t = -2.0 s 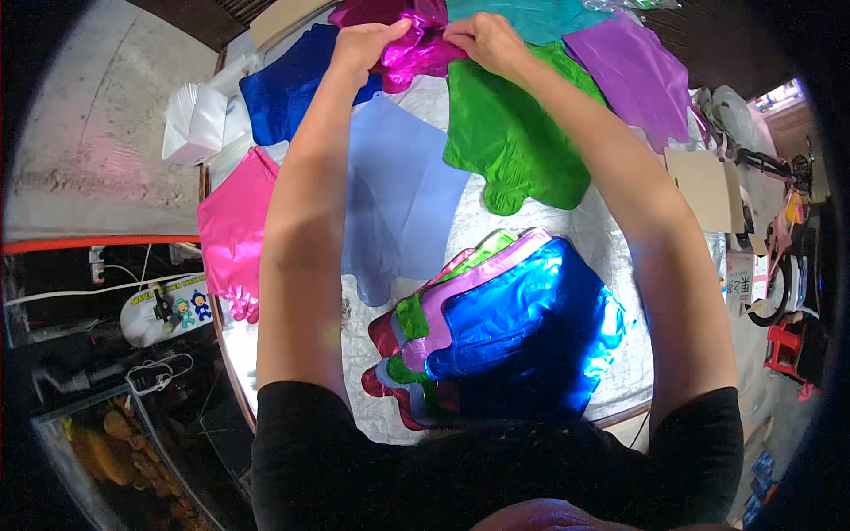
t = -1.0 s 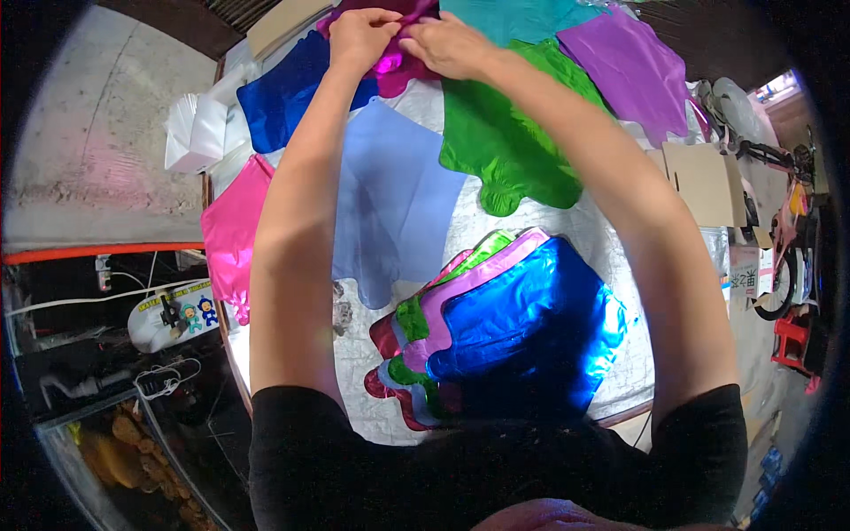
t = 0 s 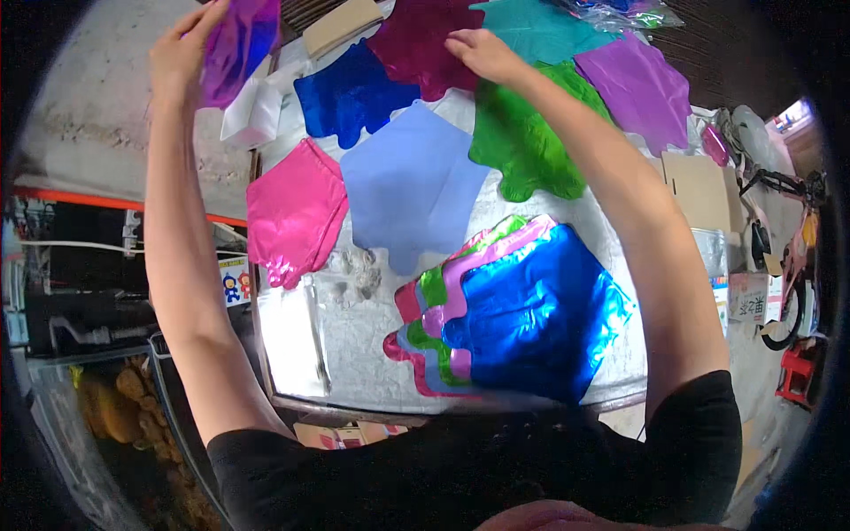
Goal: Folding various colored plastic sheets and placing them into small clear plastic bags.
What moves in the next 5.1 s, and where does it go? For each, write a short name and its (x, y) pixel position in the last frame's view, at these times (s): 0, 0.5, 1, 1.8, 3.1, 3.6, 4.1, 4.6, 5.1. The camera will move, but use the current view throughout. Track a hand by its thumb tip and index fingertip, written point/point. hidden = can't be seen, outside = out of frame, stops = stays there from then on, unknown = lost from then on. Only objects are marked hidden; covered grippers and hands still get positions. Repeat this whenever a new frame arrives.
shiny magenta foil sheet: (242, 42) (621, 243) (577, 292) (550, 280) (515, 314) stops
teal foil sheet: (542, 27) (542, 27) (542, 27) (542, 27) (542, 27) (535, 27) (533, 41) (538, 41) outside
left hand: (222, 7)/(222, 4) (481, 265)/(506, 279) (462, 326)/(480, 326) (488, 391)/(490, 380) (529, 55)/(527, 47) (534, 51)/(518, 41) (518, 37)/(507, 38) (518, 3)/(507, 1) outside
right hand: (447, 48)/(451, 41) (614, 175)/(579, 164) (709, 333)/(642, 301) (613, 304)/(621, 313) (554, 126)/(554, 92) (548, 59)/(548, 34) (551, 65)/(552, 45) (537, 61)/(537, 54) (530, 62)/(536, 55)

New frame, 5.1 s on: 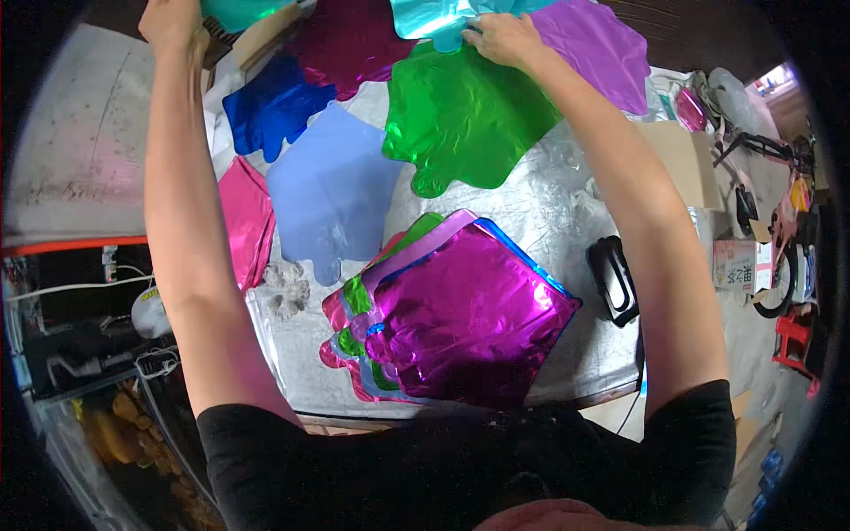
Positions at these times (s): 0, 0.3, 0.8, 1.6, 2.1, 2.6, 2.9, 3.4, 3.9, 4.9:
teal foil sheet: (242, 12) (288, 42) (489, 332) (492, 313) (457, 342) (475, 323) (472, 333) stops
stack of multicolored foil sheets: (372, 308) (372, 308) (372, 308) (372, 308) (372, 308) (372, 308) (372, 308) (404, 301) (406, 304) (398, 293)
left hand: outside (279, 47)/(285, 22) (416, 339)/(454, 349) (321, 332)/(323, 315) (309, 325)/(311, 309) (307, 329)/(310, 314) (328, 330)/(332, 317) (381, 294)/(377, 285) (388, 291)/(377, 269) (309, 311)/(312, 296)
right hand: (463, 38)/(472, 30) (466, 24)/(472, 21) (580, 223)/(544, 212) (555, 307)/(558, 289) (520, 329)/(518, 302) (541, 322)/(537, 293) (539, 325)/(528, 300) (537, 325)/(525, 299) (535, 322)/(525, 296) (521, 328)/(513, 299)

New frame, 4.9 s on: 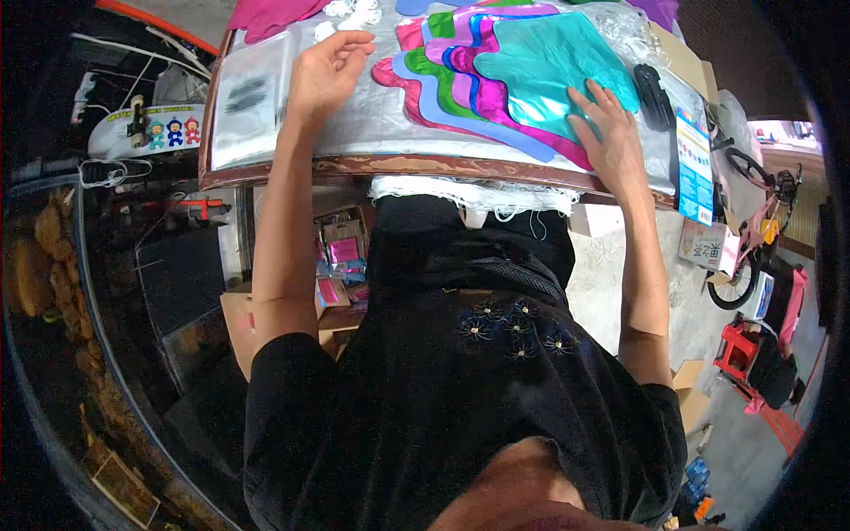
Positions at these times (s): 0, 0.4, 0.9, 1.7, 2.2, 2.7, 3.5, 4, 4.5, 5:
shiny magenta foil sheet: (493, 101) (493, 101) (493, 101) (493, 101) (493, 101) (466, 106) hidden hidden hidden hidden
teal foil sheet: (555, 73) (555, 73) (555, 73) (555, 73) (555, 73) (533, 77) (475, 73) (497, 74) stops
stack of multicolored foil sheets: (449, 77) (449, 77) (449, 77) (453, 73) (453, 70) (485, 75) (466, 73) (486, 75) stops
left hand: (363, 49)/(370, 39) (375, 49)/(379, 38) (411, 56)/(404, 35) (435, 33)/(419, 41) (423, 50)/(416, 47) (392, 62)/(385, 32) (381, 86)/(387, 34) (389, 88)/(402, 35) (400, 86)/(406, 30) (399, 85)/(409, 26)
right hand: (576, 121)/(573, 92) (575, 120)/(572, 92) (574, 121)/(572, 92) (574, 118)/(572, 91) (569, 118)/(567, 91) (590, 92)/(613, 66) (552, 91)/(569, 54) (579, 110)/(581, 53) (575, 72)/(569, 31) (593, 95)/(584, 44)

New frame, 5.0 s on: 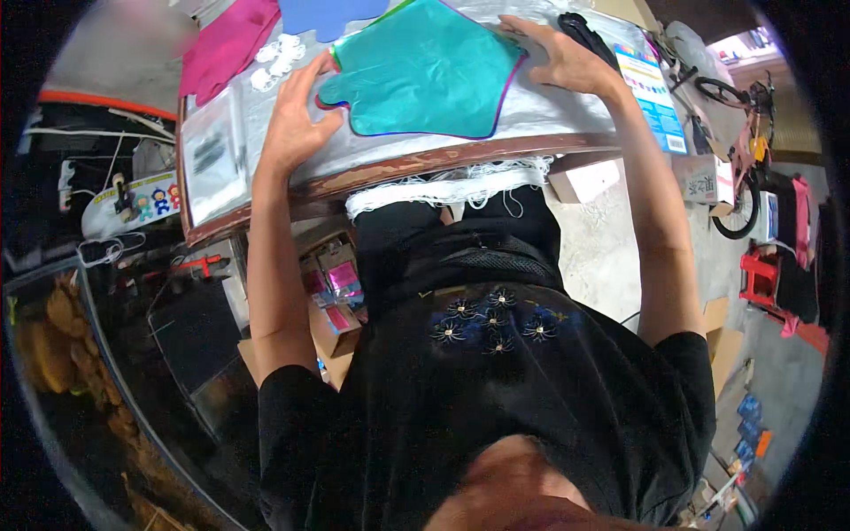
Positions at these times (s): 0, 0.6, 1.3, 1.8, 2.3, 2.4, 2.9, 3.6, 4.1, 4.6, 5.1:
left hand: (338, 107)/(331, 51) (341, 108)/(339, 54) (340, 107)/(337, 57) (336, 112)/(331, 61) (336, 110)/(326, 61) (338, 110)/(328, 63) (342, 109)/(331, 63) (348, 79)/(338, 72) (382, 140)/(352, 108) (374, 138)/(350, 103) (346, 108)/(338, 72)
right hand: (527, 60)/(502, 14) (519, 60)/(496, 12) (526, 60)/(504, 22) (517, 52)/(493, 23) (515, 52)/(491, 25) (517, 53)/(493, 27) (523, 45)/(502, 23) (494, 20)/(483, 17) (498, 24)/(489, 18) (513, 33)/(496, 18) (525, 53)/(510, 30)

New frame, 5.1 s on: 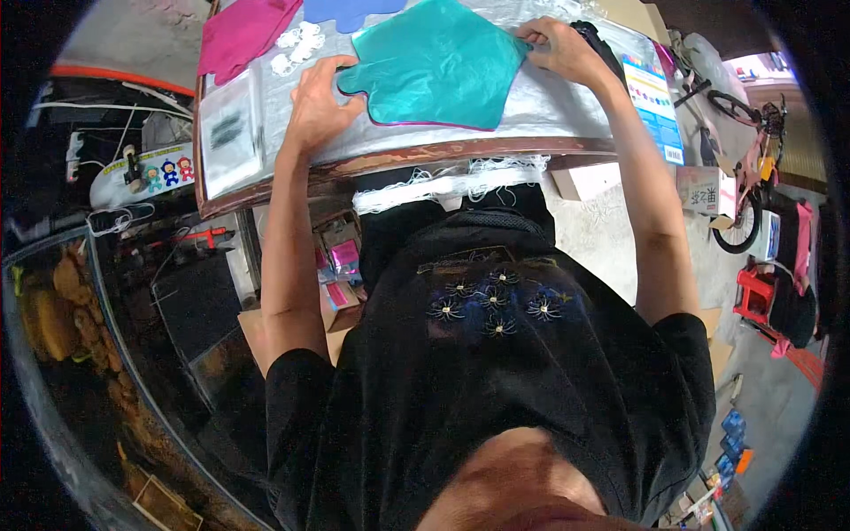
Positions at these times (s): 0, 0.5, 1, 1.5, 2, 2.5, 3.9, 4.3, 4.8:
left hand: (359, 97)/(354, 62) (362, 104)/(352, 74) (391, 131)/(369, 110) (389, 133)/(365, 110) (389, 132)/(365, 110) (389, 132)/(367, 108) (360, 101)/(364, 82) (374, 122)/(389, 100) (373, 115)/(386, 89)
right hand: (534, 56)/(522, 33) (537, 53)/(527, 35) (534, 46)/(524, 32) (518, 33)/(521, 33) (503, 25)/(496, 18) (500, 22)/(503, 19) (519, 78)/(500, 60) (528, 80)/(500, 62) (534, 83)/(502, 62)

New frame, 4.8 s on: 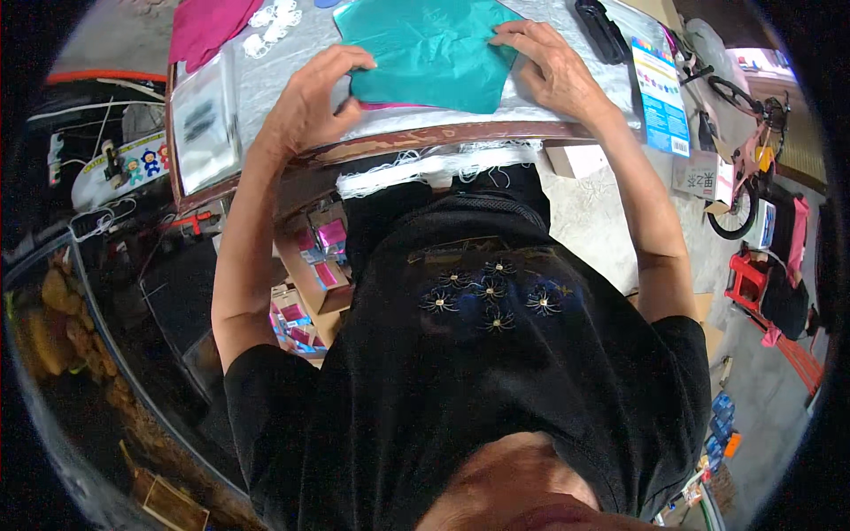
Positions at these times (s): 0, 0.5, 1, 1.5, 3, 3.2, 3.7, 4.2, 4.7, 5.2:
teal foil sheet: (429, 48) (428, 47) (421, 26) (416, 12) (409, 7) (407, 7) (430, 5) (418, 9) stops
stack of multicolored foil sheets: (428, 50) (426, 50) (426, 39) (424, 33) (425, 26) (424, 25) (437, 25) (423, 34) (427, 27) (433, 31)
left hand: (355, 97)/(368, 69) (369, 99)/(373, 75) (366, 91)/(361, 68) (367, 73)/(353, 74) (450, 56)/(461, 43) (448, 57)/(461, 41) (437, 53)/(453, 33) (331, 54)/(338, 33) (428, 55)/(419, 47) (433, 61)/(417, 50)
right hand: (532, 60)/(498, 38) (532, 63)/(499, 38) (506, 61)/(508, 48) (513, 57)/(520, 51) (502, 48)/(514, 49) (499, 53)/(505, 44) (474, 105)/(472, 52) (488, 99)/(482, 51) (487, 87)/(480, 44) outside

